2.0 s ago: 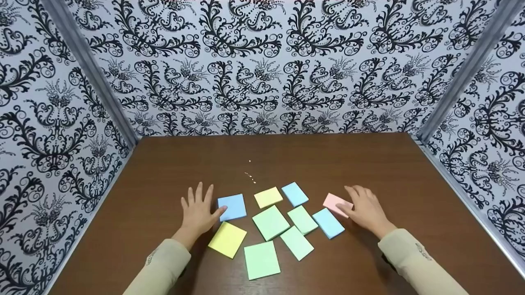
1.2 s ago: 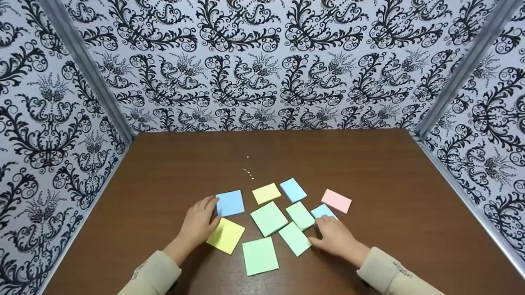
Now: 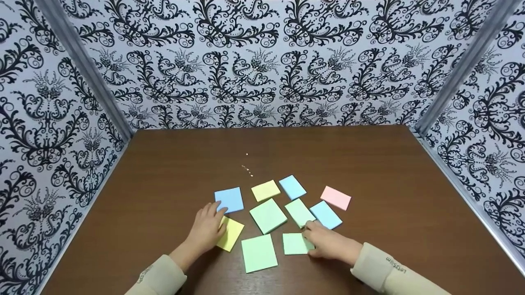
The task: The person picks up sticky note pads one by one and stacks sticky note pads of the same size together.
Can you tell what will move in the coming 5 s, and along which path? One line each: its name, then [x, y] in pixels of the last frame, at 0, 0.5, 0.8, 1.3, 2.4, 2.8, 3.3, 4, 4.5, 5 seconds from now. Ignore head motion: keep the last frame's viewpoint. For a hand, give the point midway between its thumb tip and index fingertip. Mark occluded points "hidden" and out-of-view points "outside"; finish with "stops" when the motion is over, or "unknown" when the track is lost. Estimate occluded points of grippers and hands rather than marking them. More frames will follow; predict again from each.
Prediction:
small green sticky note pad: [300, 213] [300, 213] [300, 213] [300, 213] [300, 213] [300, 212] [303, 214] [302, 216] [302, 214] [305, 235]
left hand: [227, 218] [230, 222] [239, 223] [246, 222] [285, 247] stops
right hand: [307, 248] [311, 248] [312, 248] [312, 248] [305, 216] [300, 219] [302, 219] [298, 218] [297, 216] [299, 236]

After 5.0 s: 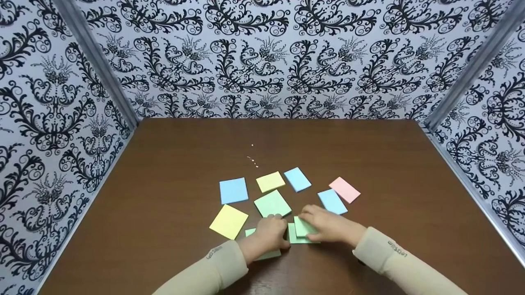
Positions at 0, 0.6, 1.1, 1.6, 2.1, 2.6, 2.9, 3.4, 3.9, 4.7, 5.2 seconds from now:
right hand: [304, 227] [298, 234] [296, 235] [299, 235] [299, 235] [299, 235] [299, 233] [299, 233] [299, 232] [324, 206] [335, 212]

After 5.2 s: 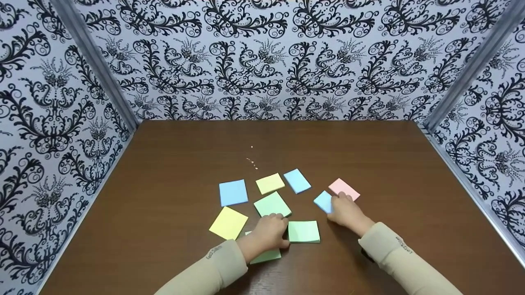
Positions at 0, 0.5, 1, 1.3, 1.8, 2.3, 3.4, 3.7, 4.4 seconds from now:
small blue sticky note pad: [330, 205] [328, 207] [312, 221] [307, 230] stops
right hand: [334, 214] [331, 212] [314, 223] [308, 232] [305, 233] [308, 232] stops

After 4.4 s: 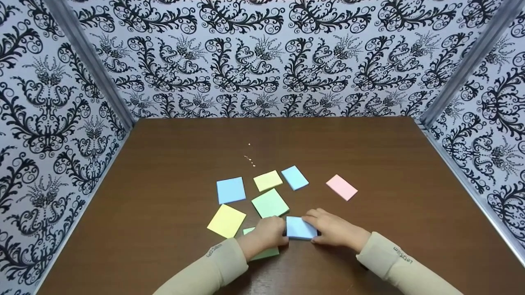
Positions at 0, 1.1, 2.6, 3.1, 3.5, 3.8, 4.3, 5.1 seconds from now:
small blue sticky note pad: [294, 178] [294, 178] [294, 178] [294, 178] [294, 178] [293, 176] [306, 197] [312, 202]
right hand: [308, 232] [308, 232] [307, 230] [307, 227] [303, 186] [297, 187] [316, 202] [312, 204]

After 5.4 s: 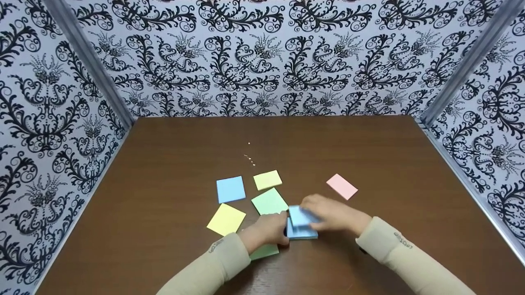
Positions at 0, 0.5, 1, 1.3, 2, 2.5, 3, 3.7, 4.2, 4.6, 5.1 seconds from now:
small blue sticky note pad: [304, 216] [302, 226] stops
right hand: [307, 217] [303, 229] [301, 229] [300, 229] [300, 230] [299, 230] [300, 230] [300, 231] [300, 230] [336, 189] [343, 192]

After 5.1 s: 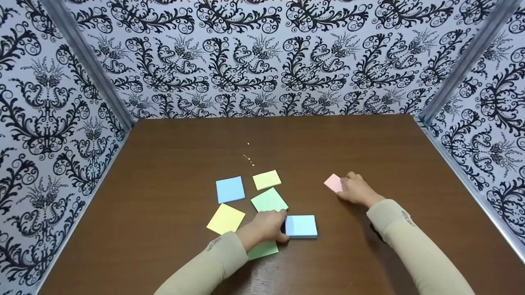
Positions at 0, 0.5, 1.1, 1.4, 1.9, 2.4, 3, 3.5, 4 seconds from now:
small pink sticky note pad: [339, 185] [339, 192] [337, 197] [333, 202] [311, 214] [301, 225] stops
right hand: [342, 191] [339, 192] [335, 201] [332, 205] [309, 218] [299, 228] stops

